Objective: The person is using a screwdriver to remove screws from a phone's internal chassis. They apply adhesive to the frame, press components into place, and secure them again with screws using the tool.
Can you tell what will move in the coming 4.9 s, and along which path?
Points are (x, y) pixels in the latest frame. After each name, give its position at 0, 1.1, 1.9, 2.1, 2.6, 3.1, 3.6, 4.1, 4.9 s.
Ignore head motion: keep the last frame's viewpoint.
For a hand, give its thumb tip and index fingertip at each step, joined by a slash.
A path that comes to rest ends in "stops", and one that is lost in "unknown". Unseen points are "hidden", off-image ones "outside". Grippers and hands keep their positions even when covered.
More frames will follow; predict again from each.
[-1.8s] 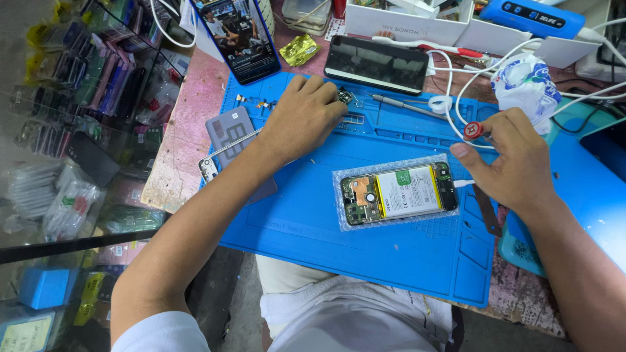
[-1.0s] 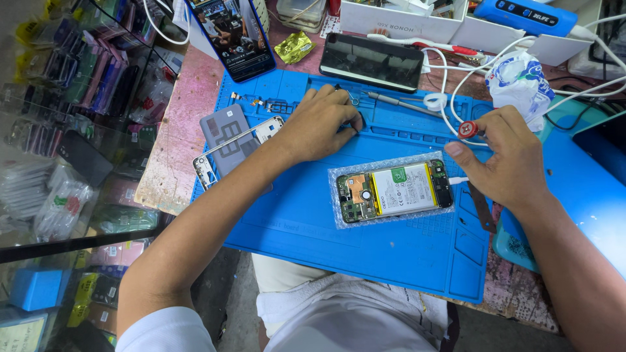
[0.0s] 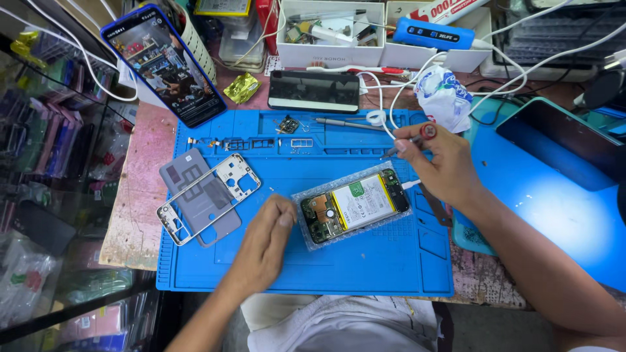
silver screwdriver with red cap: (409, 143) (403, 172) (357, 190) (355, 191) (333, 211) (327, 210) (319, 221) (313, 215) (310, 215)
left hand: (286, 214)/(291, 219) (265, 249)/(277, 249) (306, 276)/(307, 260) (307, 267)/(303, 254) (275, 219)/(284, 218) (267, 215)/(275, 215) (288, 241)/(288, 236) (279, 253)/(292, 220) (290, 250)/(301, 216)
right hand: (400, 144)/(399, 133) (396, 180)/(395, 148) (352, 186)/(358, 162) (352, 190)/(359, 168) (338, 219)/(359, 197) (326, 218)/(344, 201) (318, 226)/(330, 206) (316, 222)/(326, 200) (309, 226)/(305, 204)

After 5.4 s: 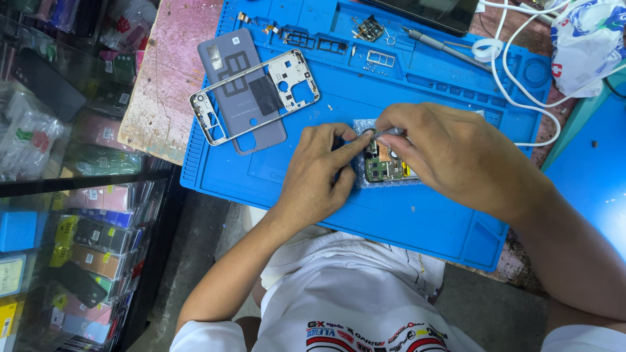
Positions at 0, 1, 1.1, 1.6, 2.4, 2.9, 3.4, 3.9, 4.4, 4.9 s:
silver screwdriver with red cap: (393, 131) hidden hidden hidden hidden (418, 89) (457, 59) stops
black smartphone: (428, 13) (428, 13) (428, 13) (428, 13) (428, 13) (428, 13) (428, 13) (428, 13) outside outside
left hand: (346, 169)/(369, 136) (355, 181)/(354, 113) (357, 184)/(352, 116) (378, 186)/(372, 114) (363, 336)/(383, 325) (343, 263)/(379, 244) (312, 221)/(329, 203) (430, 283)/(468, 234) (380, 21)/outside outside
right hand: (381, 147)/(387, 122) (409, 123)/(404, 98) (398, 152)/(388, 126) (393, 142)/(401, 106) (394, 149)/(401, 119) (427, 93)/(447, 75) (536, 57)/(543, 38) outside outside outside

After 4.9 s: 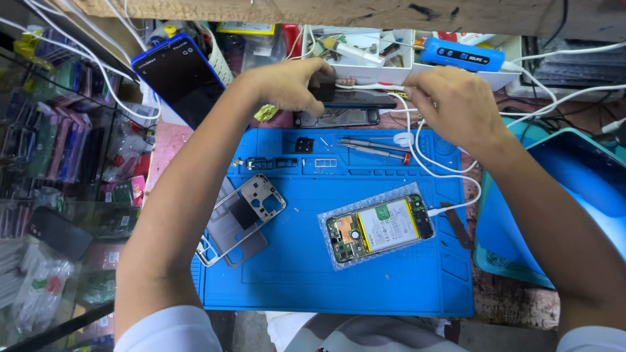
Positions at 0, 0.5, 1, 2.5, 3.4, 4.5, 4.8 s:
curved metal tweezers: hidden hidden (358, 142) (421, 160) (381, 208) (340, 220) (339, 220)
black smartphone: (352, 97) (351, 101) (354, 102) (354, 117) (335, 138) stops
left hand: (319, 116)/(329, 74) (312, 127)/(328, 77) (317, 131)/(332, 71) (322, 144)/(333, 89) (326, 280)/(298, 229) (316, 227)/(316, 222) (321, 223)/(316, 223)
right hand: (408, 92)/(410, 87) (392, 121)/(394, 111) (364, 147)/(373, 143) (436, 175)/(426, 144) (388, 219)/(380, 209) (348, 223)/(349, 217) (348, 224)/(345, 217)

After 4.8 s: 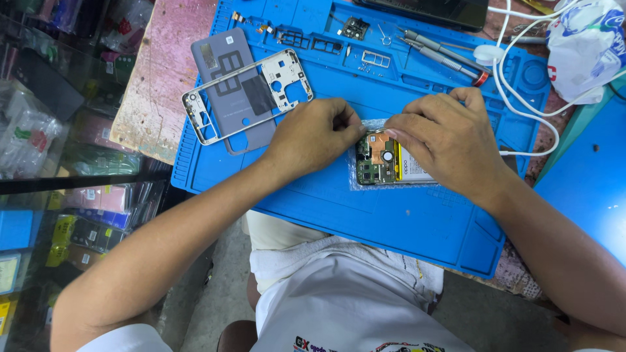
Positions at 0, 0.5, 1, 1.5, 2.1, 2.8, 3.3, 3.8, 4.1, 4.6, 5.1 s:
curved metal tweezers: (381, 131) (380, 128) (379, 128) (378, 128) (377, 128) (377, 127) (378, 131) (380, 134) (376, 136) (423, 105) (402, 133)
left hand: (359, 130)/(351, 131) (359, 128)/(350, 128) (362, 130)/(350, 129) (362, 131)/(351, 128) (362, 132)/(351, 129) (363, 129)/(351, 129) (361, 133)/(351, 133) (363, 137)/(352, 137) (362, 140)/(352, 138) (363, 139)/(353, 132) (377, 195)/(377, 149)
right hand: (392, 137)/(390, 128) (388, 135)/(389, 128) (388, 133)/(388, 128) (386, 134)/(388, 129) (386, 135)/(387, 128) (390, 133)/(391, 129) (388, 138)/(388, 131) (389, 143)/(389, 135) (386, 144)/(385, 136) (420, 111)/(424, 103) (409, 140)/(413, 132)

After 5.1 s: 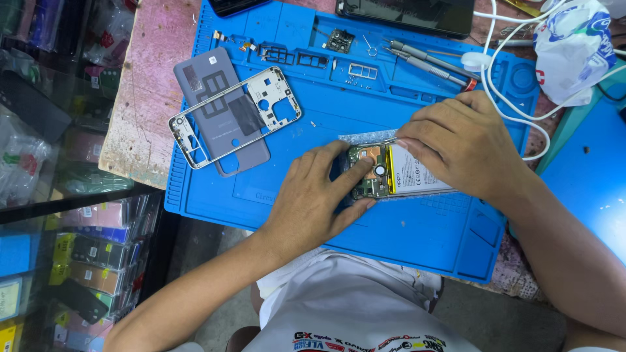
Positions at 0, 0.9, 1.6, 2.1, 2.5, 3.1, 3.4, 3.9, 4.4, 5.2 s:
curved metal tweezers: (393, 141) (393, 141) (391, 142) (399, 133) (437, 93) (434, 95) (449, 80) (454, 79) (455, 78) (432, 103)
left hand: (371, 206)/(369, 161) (368, 206)/(366, 147) (367, 206)/(360, 139) (367, 206)/(366, 152) (367, 207)/(369, 151) (367, 206)/(369, 147) (367, 206)/(372, 150) (368, 205)/(365, 146) (369, 207)/(358, 153) (366, 207)/(356, 155)
right hand: (401, 147)/(405, 139) (398, 148)/(403, 138) (401, 151)/(402, 141) (403, 141)/(406, 128) (390, 143)/(390, 132) (389, 157)/(389, 146) (386, 146)/(386, 136) (381, 144)/(386, 137) (373, 146)/(377, 140) (412, 150)/(395, 132)

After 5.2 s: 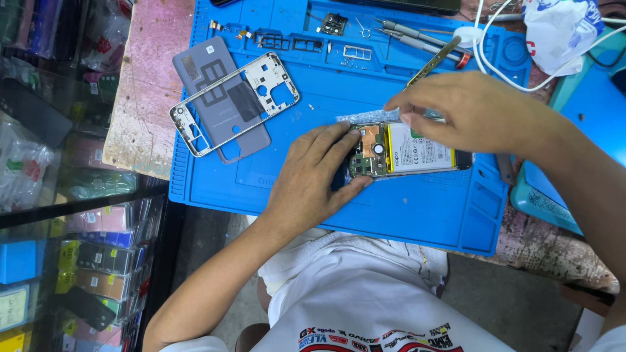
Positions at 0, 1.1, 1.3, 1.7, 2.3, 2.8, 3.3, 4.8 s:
curved metal tweezers: (426, 70) (424, 66) (413, 53) (451, 28) (451, 28) (451, 28) hidden hidden
silver phone midframe: (235, 104) (235, 104) (235, 104) (235, 104) (251, 91) (442, 49) (500, 68) (428, 95)
left hand: (368, 183)/(356, 131) (389, 264)/(403, 247) (402, 349)/(442, 334) (311, 215)/(340, 171) (260, 125)/(225, 45) (410, 120)/(378, 20) (496, 86)/(462, 8) (361, 167)/(356, 117)
right hand: (410, 123)/(393, 108) (431, 73)/(430, 54) (422, 57)/(431, 44) (464, 216)/(437, 220) (471, 290)/(454, 288) (421, 192)/(441, 103) (509, 125)/(456, 54) (448, 152)/(489, 62)

